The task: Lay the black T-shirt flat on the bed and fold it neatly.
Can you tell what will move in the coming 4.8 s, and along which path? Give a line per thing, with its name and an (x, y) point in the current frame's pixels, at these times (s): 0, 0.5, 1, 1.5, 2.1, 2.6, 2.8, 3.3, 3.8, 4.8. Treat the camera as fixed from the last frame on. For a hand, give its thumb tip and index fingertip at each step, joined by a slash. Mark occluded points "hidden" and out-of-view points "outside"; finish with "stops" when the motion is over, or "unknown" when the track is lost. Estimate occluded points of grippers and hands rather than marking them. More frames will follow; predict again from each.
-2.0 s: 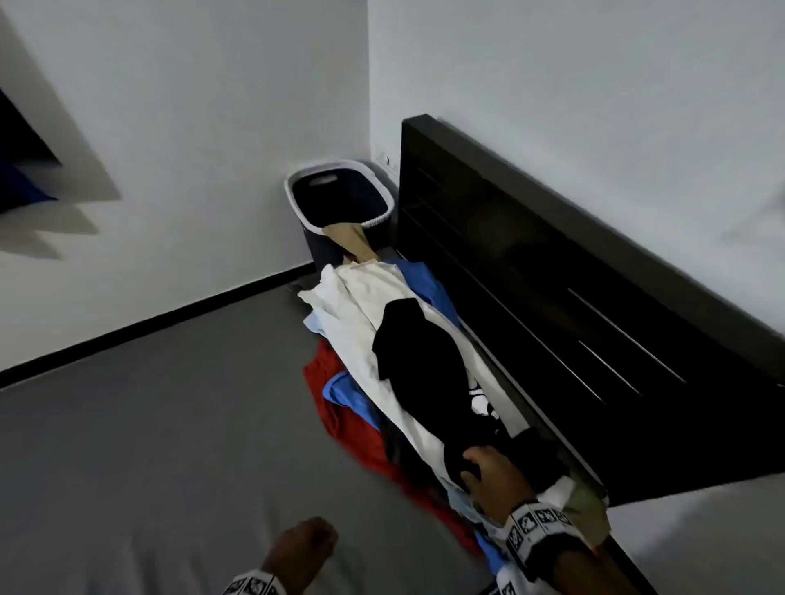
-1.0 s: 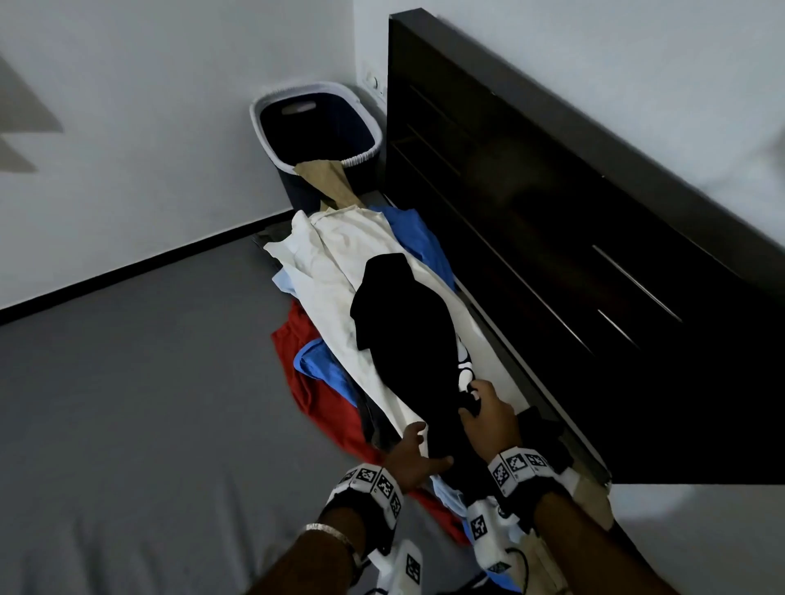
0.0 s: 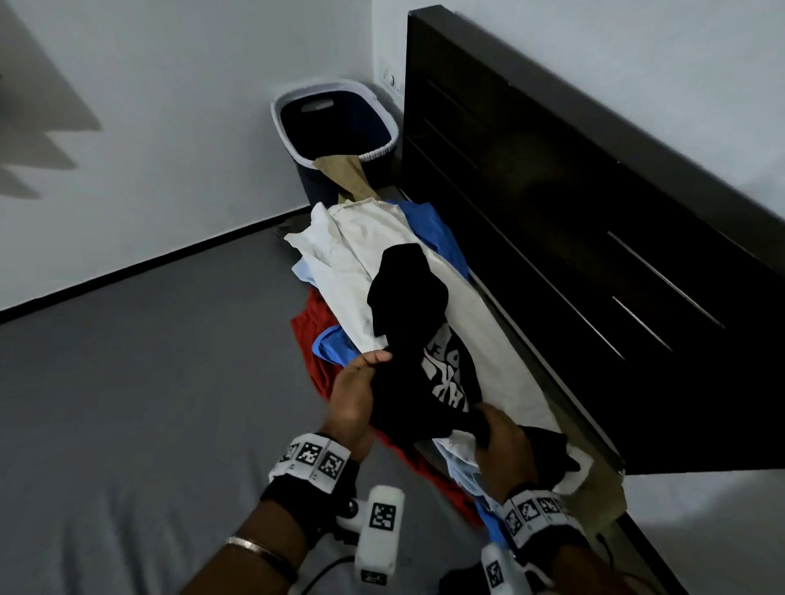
black T-shirt: (420, 362) (365, 364) (243, 431) (94, 534) (122, 538) outside outside outside outside (158, 559)
left hand: (380, 369)/(392, 358) (324, 453)/(324, 389) (125, 447)/(136, 433) outside outside outside unknown
right hand: (473, 434)/(468, 413) (447, 385)/(443, 368) (364, 425)/(351, 406) (211, 441)/(235, 446) (196, 490)/(197, 488) outside/(167, 586) outside unknown

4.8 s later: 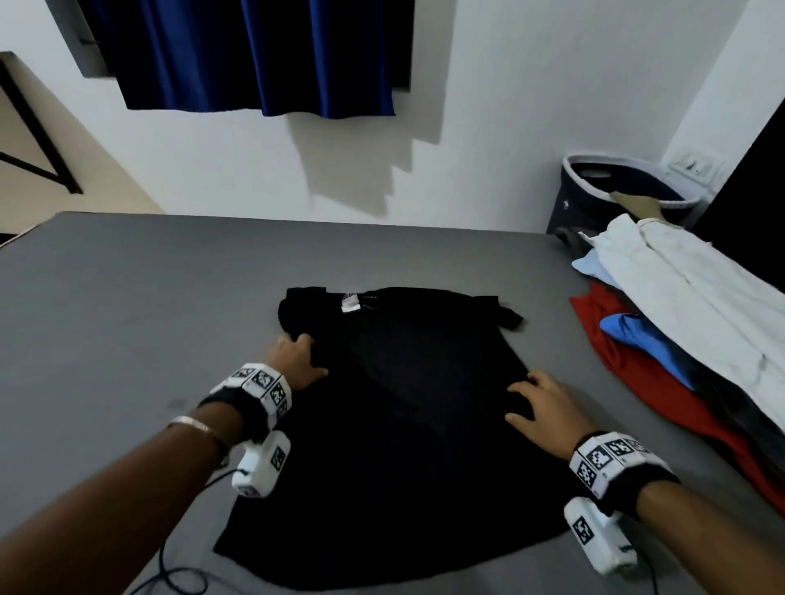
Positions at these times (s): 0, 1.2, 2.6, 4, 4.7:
black T-shirt: (405, 429) (417, 465) (389, 393) (386, 393) (383, 390)
left hand: (327, 369)/(306, 346) (254, 540)/(237, 522) (304, 279)/(300, 285) (303, 319)/(306, 312) (276, 303)/(265, 300)
right hand: (507, 417)/(509, 390) (637, 482)/(632, 467) (450, 286)/(450, 285) (410, 315)/(406, 308) (452, 293)/(467, 282)

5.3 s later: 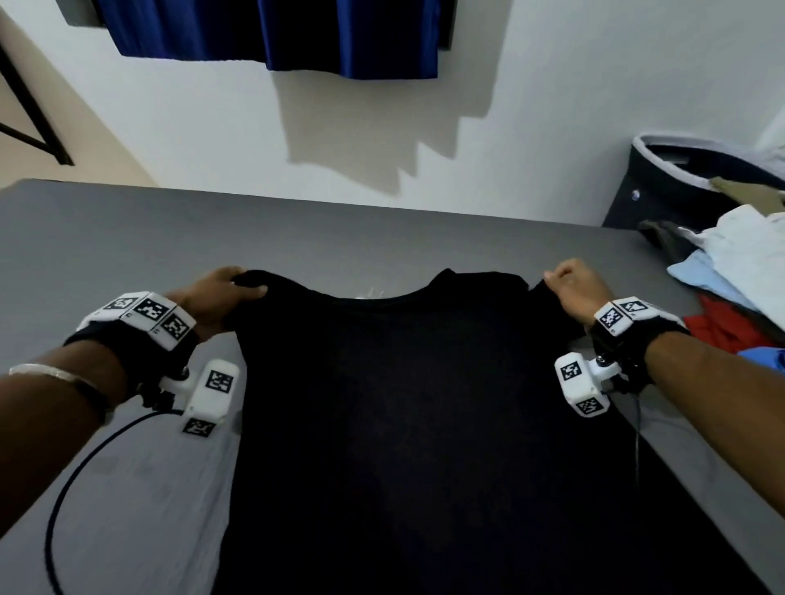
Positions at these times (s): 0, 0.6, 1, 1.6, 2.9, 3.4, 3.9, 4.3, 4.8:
black T-shirt: (423, 442) (422, 447) (394, 464) (400, 424) (421, 421) (417, 424) (402, 425) (402, 426) (398, 431)
left hand: (264, 295)/(265, 293) (254, 309)/(245, 320) (267, 343)/(266, 344) (251, 309)/(249, 310) (270, 341)/(264, 343) (267, 343)/(256, 354) (228, 289)/(229, 293) (236, 269)/(233, 284) (222, 263)/(208, 288)
right hand: (552, 278)/(555, 289) (565, 299)/(567, 286) (366, 369)/(359, 349) (286, 515)/(262, 424) (287, 510)/(266, 425) stops

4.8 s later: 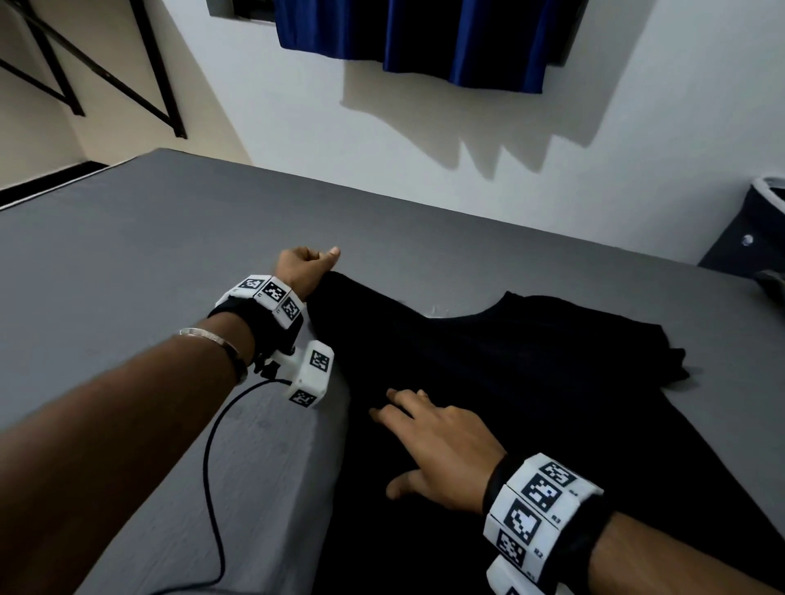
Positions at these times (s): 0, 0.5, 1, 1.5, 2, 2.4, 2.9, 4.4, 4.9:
black T-shirt: (509, 439) (512, 441) (521, 441) (504, 451) (493, 438) (493, 464) (493, 464) outside outside
left hand: (340, 249)/(326, 270) (349, 322)/(346, 310) (331, 259)/(347, 257) (415, 388)/(429, 346) (419, 391)/(431, 340) (416, 389)/(427, 343) (465, 494)/(462, 427) outside (548, 536)/(528, 535)
right hand: (386, 491)/(373, 407) (386, 491)/(373, 407) (389, 481)/(375, 413) (544, 318)/(538, 312) (546, 300)/(545, 289) (529, 331)/(542, 302) (574, 559)/(558, 461) outside outside

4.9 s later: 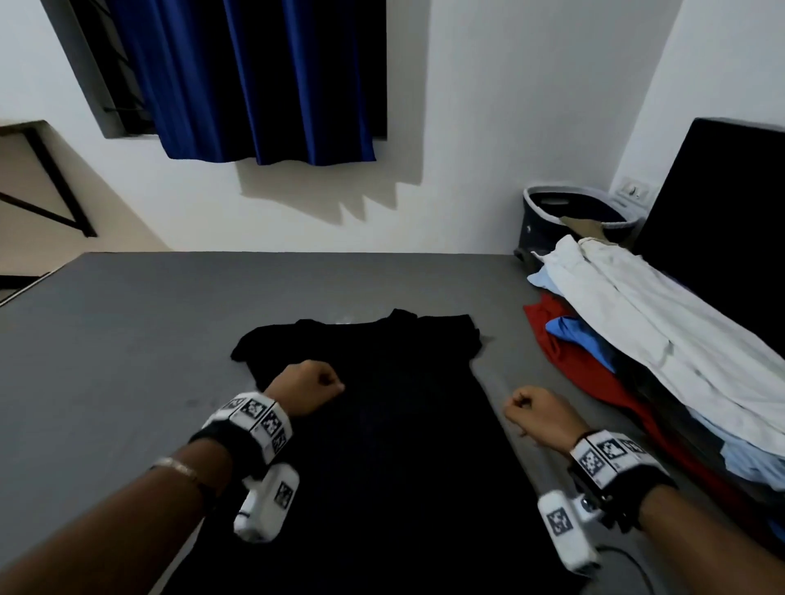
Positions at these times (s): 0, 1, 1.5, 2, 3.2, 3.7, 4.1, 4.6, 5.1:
black T-shirt: (374, 454) (391, 439) (385, 432) hidden hidden (342, 443) stops
left hand: (341, 385)/(337, 390) (484, 352)/(457, 332) (431, 309)/(426, 314) unknown
right hand: (506, 412)/(514, 419) (462, 407)/(473, 388) (467, 455)/(478, 436) unknown

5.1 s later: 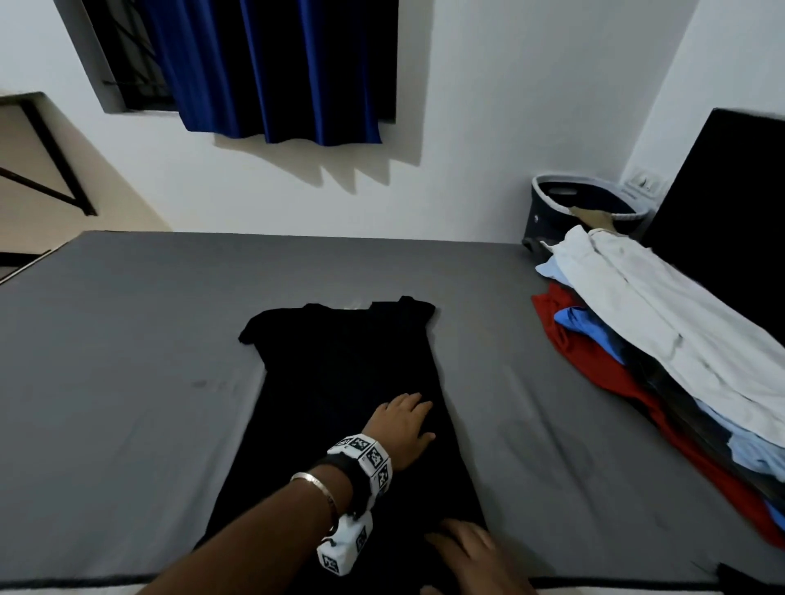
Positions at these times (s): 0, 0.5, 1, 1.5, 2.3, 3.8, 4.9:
black T-shirt: (343, 429) (343, 429) (361, 412) (352, 403) hidden hidden hidden
left hand: (433, 433)/(429, 396) (347, 375)/(346, 377) (249, 341)/(249, 354) (254, 316)/(251, 325) unknown
right hand: (414, 572)/(412, 548) (380, 512)/(384, 488) (231, 485)/(256, 459) (213, 526)/(254, 499) unknown

